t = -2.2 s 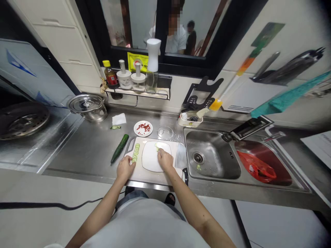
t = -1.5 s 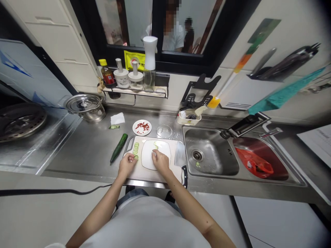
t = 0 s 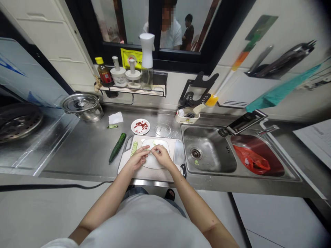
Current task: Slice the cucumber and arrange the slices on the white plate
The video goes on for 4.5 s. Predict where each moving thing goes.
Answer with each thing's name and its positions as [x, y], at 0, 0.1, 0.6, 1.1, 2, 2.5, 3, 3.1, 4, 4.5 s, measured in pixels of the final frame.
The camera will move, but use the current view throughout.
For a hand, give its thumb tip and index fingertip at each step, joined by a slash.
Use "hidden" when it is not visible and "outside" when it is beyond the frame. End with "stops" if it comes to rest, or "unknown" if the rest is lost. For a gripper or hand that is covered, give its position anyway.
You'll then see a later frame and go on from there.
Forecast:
thin cucumber slice: [150, 151] [150, 151] [153, 149] [155, 146] stops
left hand: [150, 151]/[150, 146] [151, 151]/[151, 146] [153, 149]/[150, 146] [153, 147]/[152, 145] [152, 144]/[151, 142] [153, 144]/[153, 145] [153, 143]/[153, 143] [153, 143]/[153, 143] [133, 156]/[130, 154] [132, 157]/[130, 157]
right hand: [153, 149]/[152, 152] [153, 149]/[152, 152] [155, 148]/[153, 150] [157, 145]/[157, 145] [157, 143]/[157, 143] [158, 143]/[158, 143] [158, 144]/[158, 144] [158, 144]/[158, 143] [166, 153]/[164, 154] [165, 156]/[163, 156]

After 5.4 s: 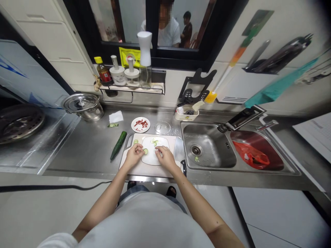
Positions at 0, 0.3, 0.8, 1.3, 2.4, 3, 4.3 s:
thin cucumber slice: [145, 151] [152, 149] [157, 148] [158, 146] [162, 147] stops
left hand: [144, 151]/[142, 148] [153, 150]/[151, 146] [157, 145]/[157, 148] [159, 145]/[158, 143] [160, 148]/[163, 145] stops
right hand: [157, 151]/[155, 149] [154, 149]/[153, 149] [161, 146]/[159, 147] [162, 146]/[160, 148] [165, 150]/[165, 152] stops

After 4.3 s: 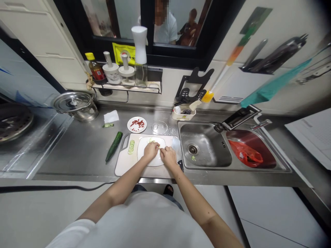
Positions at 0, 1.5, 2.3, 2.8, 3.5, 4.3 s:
thin cucumber slice: [130, 152] [129, 152] [147, 151] [150, 151] [154, 148] [159, 147]
left hand: [158, 147]/[160, 147] [128, 153]/[128, 152] [147, 152]/[145, 150] [149, 148]/[150, 151] [155, 149]/[154, 143] [158, 149]/[157, 148]
right hand: [161, 151]/[161, 151] [160, 155]/[157, 154] [148, 150]/[147, 150] [152, 149]/[151, 150] [156, 148]/[155, 151] [162, 148]/[163, 149]

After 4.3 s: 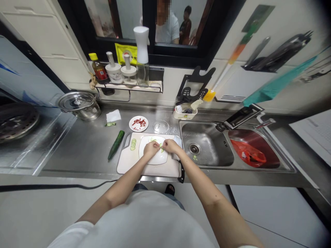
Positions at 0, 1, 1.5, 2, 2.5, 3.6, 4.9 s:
thin cucumber slice: [133, 148] [133, 148] [133, 148] [133, 148] [134, 147] [139, 147] [150, 149]
left hand: [159, 147]/[159, 147] [159, 150]/[162, 148] [160, 151]/[162, 150] [158, 149]/[161, 147] [139, 148]/[139, 145] [137, 148]/[137, 145] [150, 148]/[150, 146]
right hand: [164, 147]/[164, 148] [164, 145]/[164, 145] [165, 148]/[166, 147] [164, 146]/[166, 146] [160, 150]/[160, 151] [157, 151]/[156, 150] [152, 149]/[151, 150]

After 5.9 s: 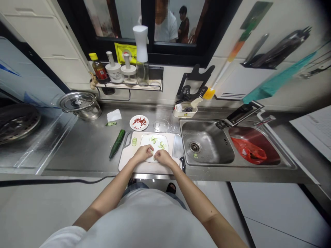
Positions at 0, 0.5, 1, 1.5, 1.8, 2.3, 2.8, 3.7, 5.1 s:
thin cucumber slice: [134, 143] [134, 143] [134, 143] [134, 143] [134, 143] [134, 143] [134, 143] [147, 144] [151, 147]
left hand: [151, 154]/[153, 151] [150, 154]/[154, 151] [151, 153]/[153, 150] [152, 154]/[153, 153] [151, 154]/[153, 152] [134, 144]/[131, 143] [134, 144]/[132, 143] [146, 142]/[146, 144] [152, 150]/[151, 145]
right hand: [157, 156]/[155, 159] [156, 155]/[155, 155] [155, 154]/[154, 156] [155, 157]/[154, 157] [155, 158]/[153, 157] [155, 155]/[154, 155] [157, 154]/[156, 155] [150, 143]/[149, 145] [154, 149]/[153, 150]

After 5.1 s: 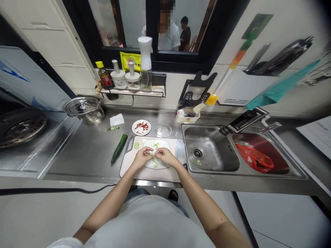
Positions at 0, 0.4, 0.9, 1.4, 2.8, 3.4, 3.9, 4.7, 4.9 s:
thin cucumber slice: [153, 153] [155, 158] [154, 160] [155, 160] [154, 161] stops
thin cucumber slice: [137, 145] [137, 145] [137, 145] [137, 145] [137, 145] [137, 145] [136, 145] [138, 146] [143, 148]
left hand: [154, 156]/[153, 151] [153, 159]/[153, 158] [153, 161]/[154, 161] [153, 161]/[153, 161] [150, 163]/[154, 163] [136, 147]/[133, 146] [136, 148]/[134, 146] [138, 147]/[136, 146] [143, 147]/[142, 146]
right hand: [156, 155]/[155, 156] [157, 158]/[156, 159] [157, 159]/[157, 160] [157, 158]/[157, 160] [157, 159]/[157, 159] [156, 158]/[156, 160] [156, 160]/[156, 163] [156, 156]/[155, 158] [154, 152]/[153, 150]

